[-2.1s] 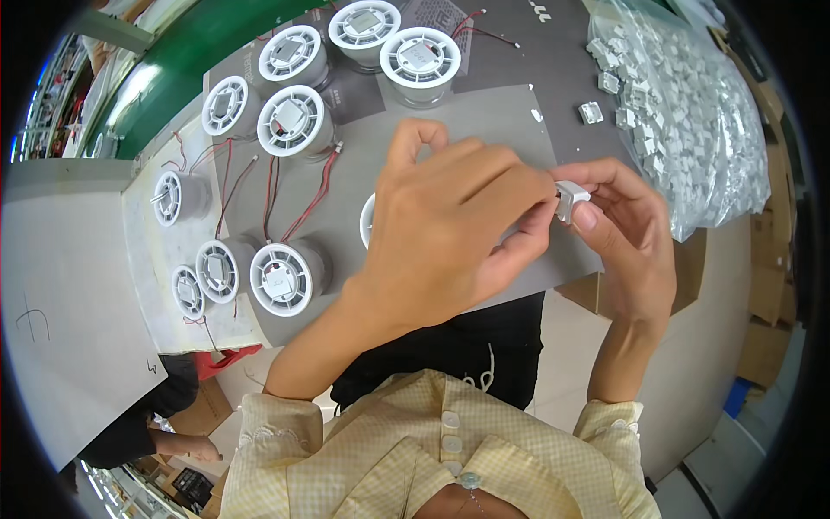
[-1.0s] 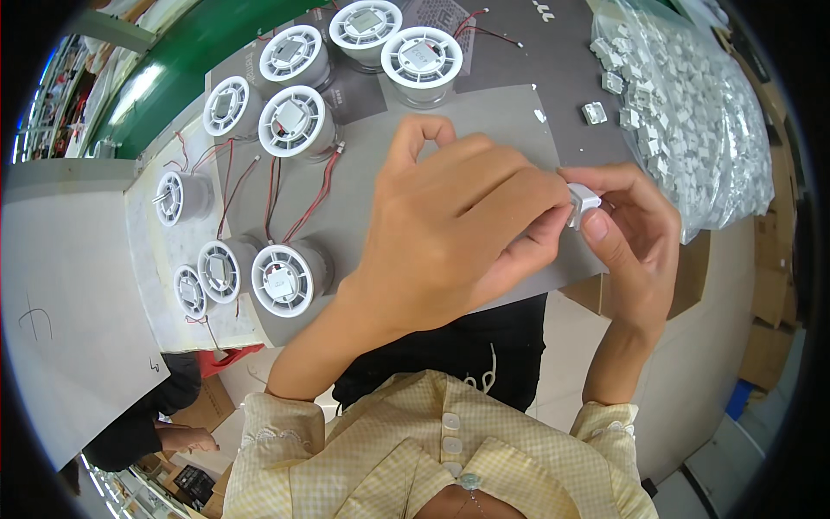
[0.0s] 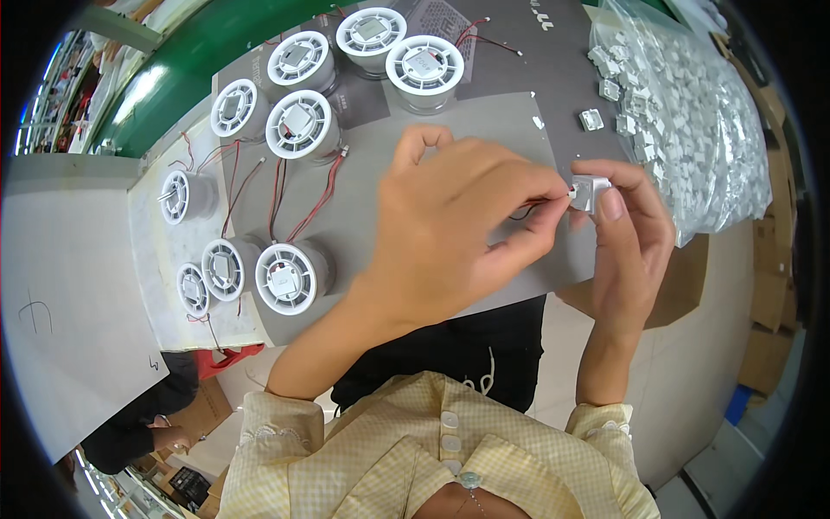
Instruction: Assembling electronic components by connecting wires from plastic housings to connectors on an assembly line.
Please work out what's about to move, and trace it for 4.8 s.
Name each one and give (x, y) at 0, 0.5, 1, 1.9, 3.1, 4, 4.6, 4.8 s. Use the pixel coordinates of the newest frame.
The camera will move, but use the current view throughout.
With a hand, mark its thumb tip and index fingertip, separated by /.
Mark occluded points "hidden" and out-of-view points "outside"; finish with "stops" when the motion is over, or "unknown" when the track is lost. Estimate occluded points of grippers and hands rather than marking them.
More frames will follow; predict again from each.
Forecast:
round white plastic housing with wires: (465, 231) (465, 231) (465, 231) (465, 231) hidden hidden (466, 265) (464, 264)
small white square connector: (589, 195) (592, 204) (599, 199) (574, 179) (564, 213) (531, 229) (522, 244) (511, 259)
left hand: (534, 202)/(546, 196) (534, 202)/(552, 195) (542, 199)/(551, 193) (531, 185)/(530, 174) (516, 229)/(526, 209) (491, 238)/(495, 227) (455, 294)/(496, 221) (457, 295)/(497, 220)
right hand: (599, 195)/(580, 168) (602, 200)/(576, 178) (582, 218)/(595, 165) (563, 204)/(574, 149) (566, 231)/(572, 197) (538, 251)/(544, 219) (537, 261)/(535, 227) (523, 273)/(521, 243)

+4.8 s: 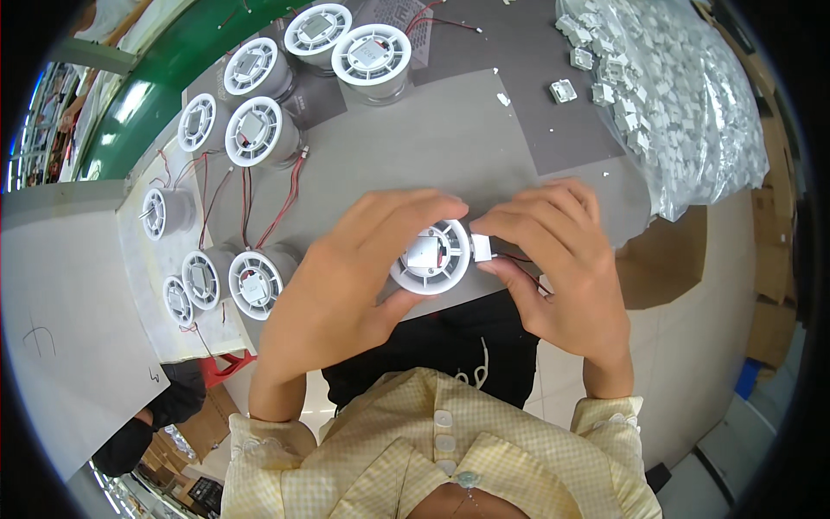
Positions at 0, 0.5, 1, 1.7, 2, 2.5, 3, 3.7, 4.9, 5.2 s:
round white plastic housing with wires: (431, 257) (433, 257) (442, 251) (75, 156) (100, 163) stops
round white plastic housing with wires: outside outside outside outside outside (205, 0) (100, 258) (339, 207) stops
small white square connector: (563, 91) (563, 91) (563, 91) (563, 91) (563, 91) (556, 111) (578, 151) (574, 180) (555, 157) (540, 162)
left hand: (428, 289)/(459, 207) (432, 285)/(454, 208) (438, 277)/(446, 203) (121, 133)/(100, 133) (145, 95)/(127, 76) (205, 8)/outside (158, 288)/(121, 203) (435, 195)/(453, 177) (518, 158)/(511, 151) (519, 167)/(512, 160)
right hand: (498, 262)/(489, 230) (489, 259)/(481, 228) (483, 254)/(477, 218) (570, 167)/(564, 119) (580, 131)/(578, 91) (569, 122)/(562, 97) (546, 168)/(564, 109) (559, 183)/(564, 155) (563, 172)/(567, 131) (549, 180)/(550, 137)

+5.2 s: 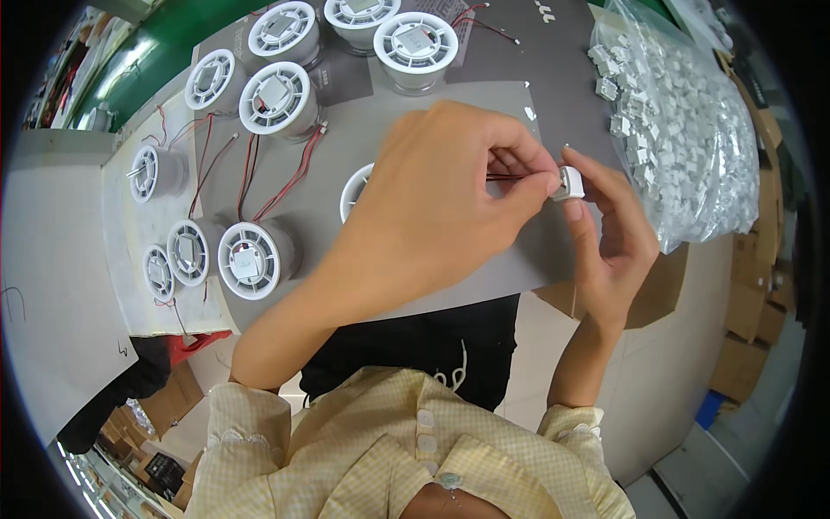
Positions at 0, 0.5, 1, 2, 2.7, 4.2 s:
round white plastic housing with wires: (357, 195) (357, 195) (357, 195) hidden (409, 241) (94, 66)
small white square connector: (568, 183) (574, 198) (574, 185) (534, 193) (467, 235) hidden
left hand: (546, 184)/(538, 175) (547, 191)/(540, 177) (540, 174)/(534, 166) (458, 225)/(463, 158) (429, 288)/(428, 187) (107, 75)/(92, 63)
right hand: (565, 199)/(574, 159) (572, 214)/(575, 165) (566, 200)/(575, 158) (542, 210)/(536, 174) (466, 247)/(468, 213) (593, 210)/(592, 176)

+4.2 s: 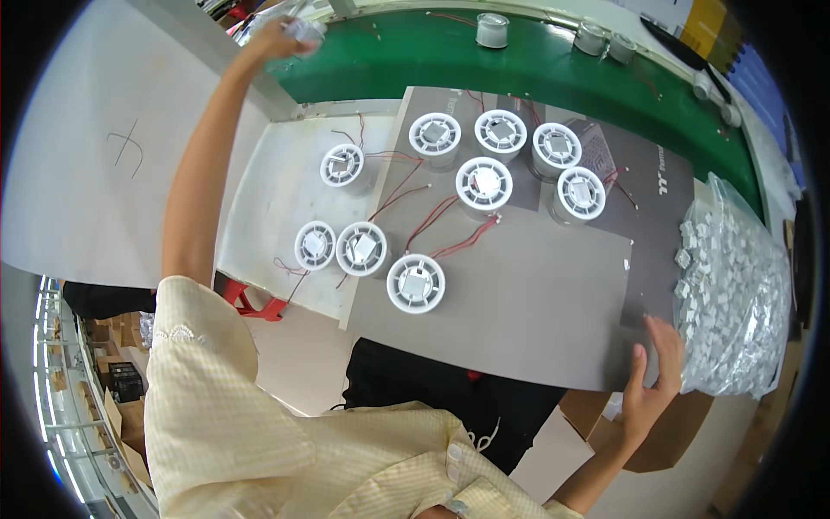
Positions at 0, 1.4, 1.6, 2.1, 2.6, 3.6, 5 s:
round white plastic housing with wires: (303, 32) (311, 75) (311, 75) (311, 75) (311, 75) hidden hidden
round white plastic housing with wires: (493, 30) outside outside (588, 354) (607, 317) (548, 342) (507, 283)
small white square connector: hidden (670, 294) (663, 307) (628, 364) (665, 366) (592, 352) hidden
left hand: (308, 49)/(294, 26) (470, 13)/outside (493, 28)/outside (587, 313)/(602, 337) (597, 319)/(608, 277) (545, 386)/(565, 315) (529, 320)/(558, 306)
right hand: (640, 345)/(648, 320) (673, 297)/(676, 279) (688, 314)/(682, 296) (561, 399)/(628, 304) (636, 350)/(656, 315) (531, 360)/(562, 336) (628, 347)/(621, 328)

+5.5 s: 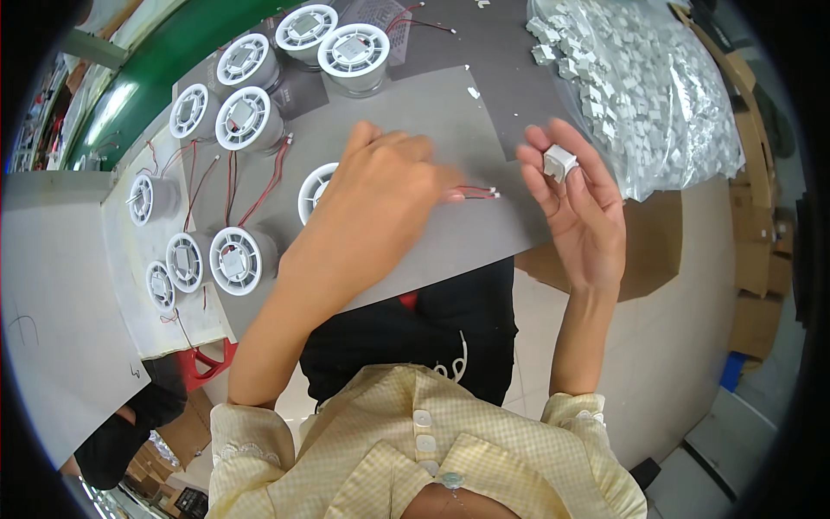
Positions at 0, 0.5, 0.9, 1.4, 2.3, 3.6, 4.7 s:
small white square connector: (559, 162) (542, 166) (551, 154) (536, 155) (526, 159) (519, 144) (514, 169)
left hand: (433, 184)/(452, 178) (472, 161)/(480, 149) (497, 164)/(496, 154) (494, 173)/(482, 164) (490, 163)/(487, 155) (484, 150)/(484, 139) (471, 174)/(458, 179)
right hand: (575, 164)/(546, 120) (543, 178)/(547, 146) (559, 172)/(559, 132) (535, 167)/(547, 127) (527, 163)/(524, 131) (520, 167)/(524, 115) (516, 186)/(514, 150)

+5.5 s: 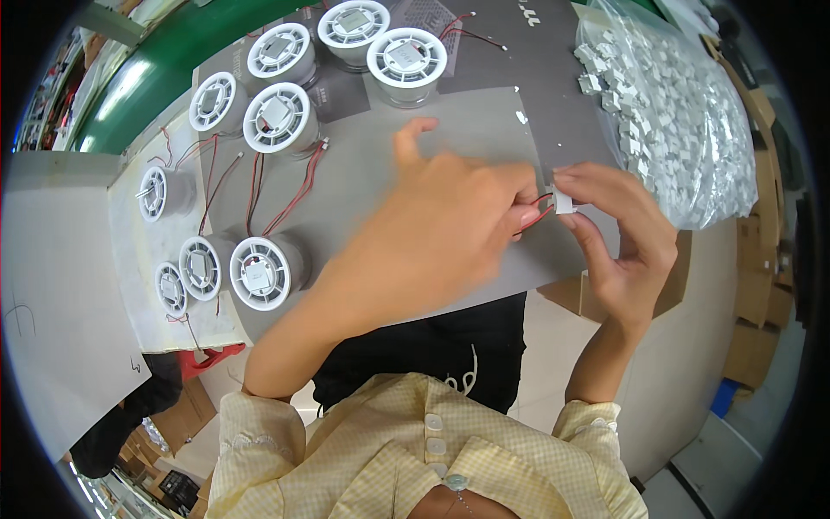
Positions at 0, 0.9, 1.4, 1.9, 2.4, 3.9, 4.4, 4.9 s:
round white plastic housing with wires: hidden hidden (441, 243) (451, 241) (150, 245) hidden (105, 140) (105, 140)
small white square connector: (562, 200) (512, 221) (487, 238) (495, 237) (301, 103) hidden hidden hidden
round white plastic housing with wires: hidden hidden hidden hidden hidden (169, 29) (121, 43) (557, 324)
left hand: (526, 229)/(518, 211) (478, 227)/(478, 188) (445, 276)/(462, 193) (460, 280)/(466, 194) (301, 233)/(198, 90) (172, 11)/(157, 24) (147, 48)/(127, 51) (510, 327)/(552, 311)
right hand: (569, 212)/(570, 182) (524, 237)/(517, 205) (489, 253)/(490, 217) (492, 251)/(495, 215) (558, 285)/(630, 197) (591, 207)/(598, 166) (622, 210)/(630, 171) (623, 262)/(530, 154)

